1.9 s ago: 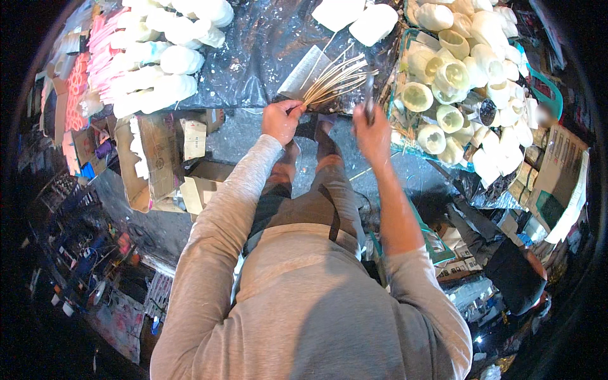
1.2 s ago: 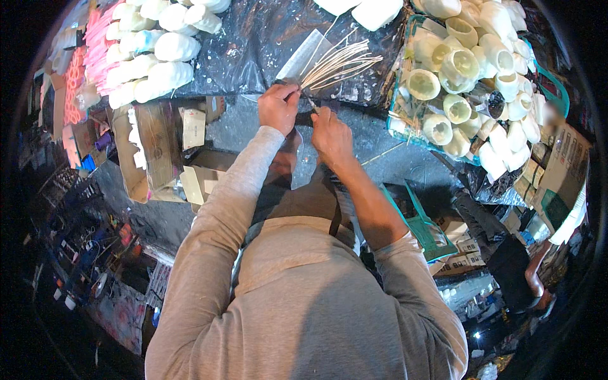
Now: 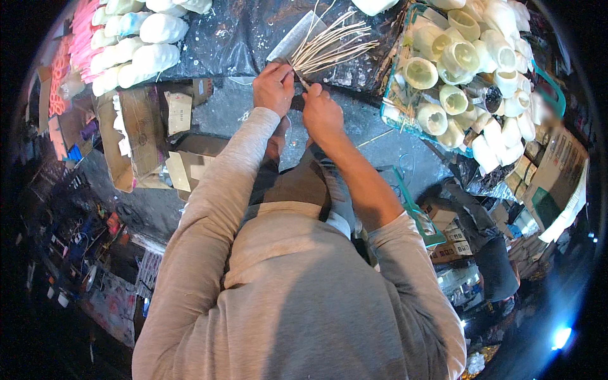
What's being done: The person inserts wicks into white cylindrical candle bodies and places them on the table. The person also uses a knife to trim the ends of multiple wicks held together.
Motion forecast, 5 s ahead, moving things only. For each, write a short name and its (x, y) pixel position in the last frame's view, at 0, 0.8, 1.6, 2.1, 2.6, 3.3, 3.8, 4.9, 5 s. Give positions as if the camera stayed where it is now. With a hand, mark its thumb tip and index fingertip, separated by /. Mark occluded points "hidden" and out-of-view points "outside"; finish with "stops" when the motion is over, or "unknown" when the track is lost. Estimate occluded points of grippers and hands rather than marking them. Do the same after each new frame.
knife: (303, 83) (303, 82) (320, 81) (377, 22) (393, 42) (298, 89) (311, 96) (316, 95) (319, 96)
bundle of wicks: (318, 56) (317, 52) (290, 113) (316, 65) (316, 56) (309, 48) (313, 45) (297, 42) (298, 40)
left hand: (290, 73)/(289, 68) (288, 72)/(289, 68) (297, 106)/(295, 101) (282, 83)/(283, 74) (287, 75)/(286, 70) (283, 73)/(281, 68) (281, 69)/(278, 65) stops
right hand: (304, 94)/(315, 94) (302, 96)/(314, 97) (299, 103)/(301, 105) (358, 40)/(363, 45) (373, 53)/(377, 57) (297, 103)/(310, 106) (307, 109)/(314, 113) (315, 112)/(323, 118) (318, 114)/(325, 120)

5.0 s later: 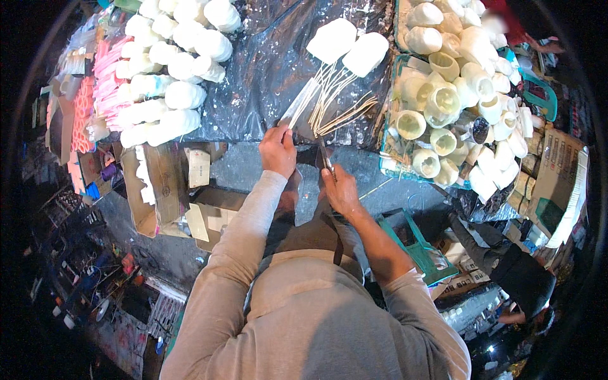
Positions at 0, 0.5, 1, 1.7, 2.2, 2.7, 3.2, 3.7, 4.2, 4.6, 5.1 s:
knife: (325, 155) (331, 166) (335, 166) (321, 159) (305, 141) (302, 138) (302, 136) (303, 143) (303, 143) (302, 141) (299, 139)
bundle of wicks: (302, 106) (309, 65) (311, 65) (297, 115) (306, 118) stops
left hand: (288, 130)/(286, 127) (300, 74)/(297, 71) (306, 74)/(299, 72) (280, 134)/(279, 131) (293, 134)/(294, 127) (290, 135)/(293, 127) (292, 134)/(294, 129) (294, 129)/(294, 124) (292, 131)/(294, 124) (291, 130)/(291, 124) (288, 125)/(289, 121)
right hand: (325, 172)/(331, 176) (328, 178)/(334, 183) (333, 177)/(336, 182) (322, 174)/(328, 178) (306, 153)/(316, 154) (302, 149)/(314, 152) (300, 147)/(313, 150) (301, 151)/(313, 154) (303, 154)/(313, 158) (299, 151)/(311, 155) (300, 154)/(310, 155)

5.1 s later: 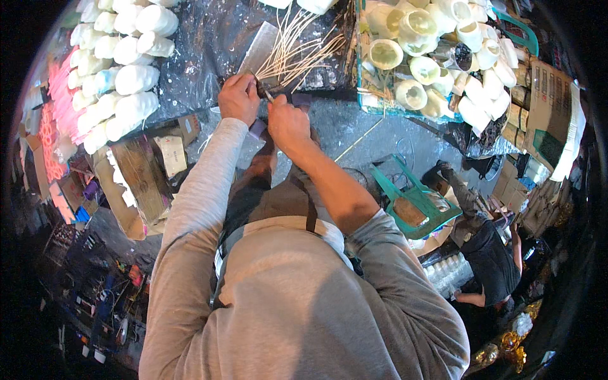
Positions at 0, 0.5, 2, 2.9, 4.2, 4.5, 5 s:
knife: (267, 94) (265, 96) (280, 90) (352, 46) (299, 19) (285, 19) (287, 25)
bundle of wicks: (268, 72) (267, 69) (254, 120) (287, 99) (248, 37) (255, 29) (257, 59)
left hand: (252, 82)/(252, 77) (250, 83)/(251, 79) (249, 119)/(247, 110) (249, 145)/(249, 143) (245, 49)/(247, 51) (248, 45)/(251, 48) (252, 70)/(256, 68)
right hand: (270, 109)/(281, 108) (272, 111)/(279, 111) (253, 117)/(256, 115) (324, 59)/(329, 62) (286, 44)/(290, 53) (262, 12)/(263, 16) (261, 34)/(267, 35)

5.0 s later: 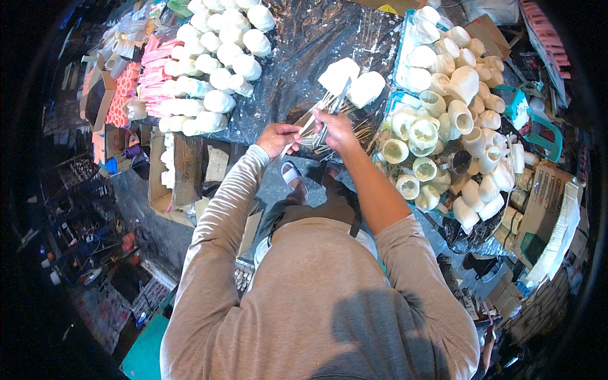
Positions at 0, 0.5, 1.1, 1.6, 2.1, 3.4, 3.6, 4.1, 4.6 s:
knife: (333, 109) (352, 116) (368, 66) (369, 58) (370, 140) (305, 167) (305, 163) (315, 165) (302, 151)
bundle of wicks: (305, 127) (319, 130) (324, 102) (324, 95) (322, 95) (303, 119) (314, 121) (312, 125) (312, 128)
left hand: (299, 134)/(303, 132) (301, 145)/(299, 143) (311, 113)/(308, 112) (314, 103)/(311, 104) (313, 104)/(312, 106) (285, 144)/(285, 146) (294, 140)/(294, 139) stops
right hand: (314, 110)/(318, 112) (333, 116)/(334, 116) (349, 72)/(353, 74) (355, 58)/(358, 57) (353, 152)/(356, 147) (303, 178)/(310, 178) (302, 175)/(307, 177) (311, 177)/(315, 179) (300, 160)/(310, 164)

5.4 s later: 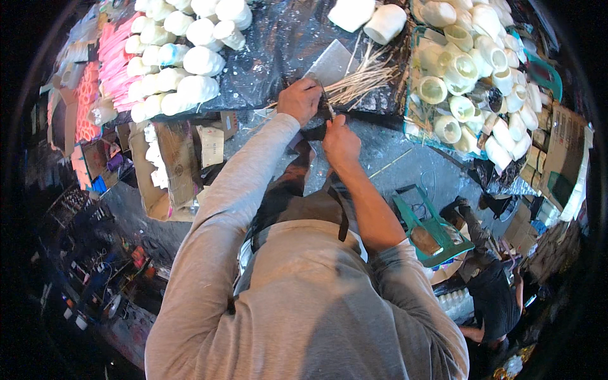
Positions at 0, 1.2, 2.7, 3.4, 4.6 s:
knife: (330, 109) (327, 109) (326, 113) (390, 83) (387, 71)
bundle of wicks: (334, 89) (333, 86) (328, 86) (282, 134) (328, 122)
left hand: (318, 95)/(320, 91) (316, 92)/(317, 87) (316, 90)/(317, 86) (265, 82)/(274, 75) (294, 73)/(300, 78)
right hand: (328, 123)/(338, 126) (323, 120)/(334, 124) (324, 123)/(333, 126) (373, 95)/(393, 93) (340, 140)/(338, 149)

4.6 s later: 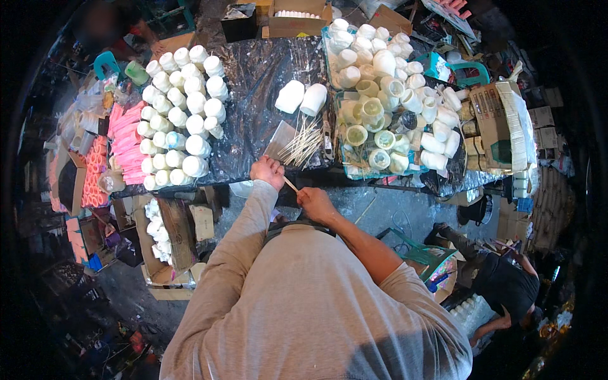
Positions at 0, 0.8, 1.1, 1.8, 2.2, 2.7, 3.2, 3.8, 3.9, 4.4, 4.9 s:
bundle of wicks: (291, 184) (317, 154) (332, 130) (333, 127) hidden hidden hidden hidden hidden hidden hidden
white cylindrical candle body: (290, 96) (293, 96) (285, 98) (270, 140) (256, 142) (277, 145) (270, 133) (268, 126) (268, 127) (270, 128) (272, 132)
single wick: hidden hidden hidden hidden (306, 126) (300, 104) (314, 105) (338, 109) (323, 125) (347, 124) (338, 125)
left hand: (259, 151)/(264, 154) (295, 114)/(279, 90) (287, 113)/(273, 95) (279, 152)/(275, 131) (270, 156)/(261, 135) (287, 164)/(283, 138) (283, 149)/(276, 126) (276, 138)/(270, 117) (277, 139)/(270, 117) (281, 142)/(269, 114) (284, 144)/(273, 117)
right hand: (299, 191)/(300, 199) (326, 151)/(325, 153) (332, 146)/(333, 141) (297, 132)/(304, 134) (302, 120)/(302, 121) (301, 103)/(301, 99) (301, 111)/(298, 108) (292, 124)/(291, 117) (291, 127)/(290, 120) (291, 129)/(289, 121) (288, 133)/(286, 125)

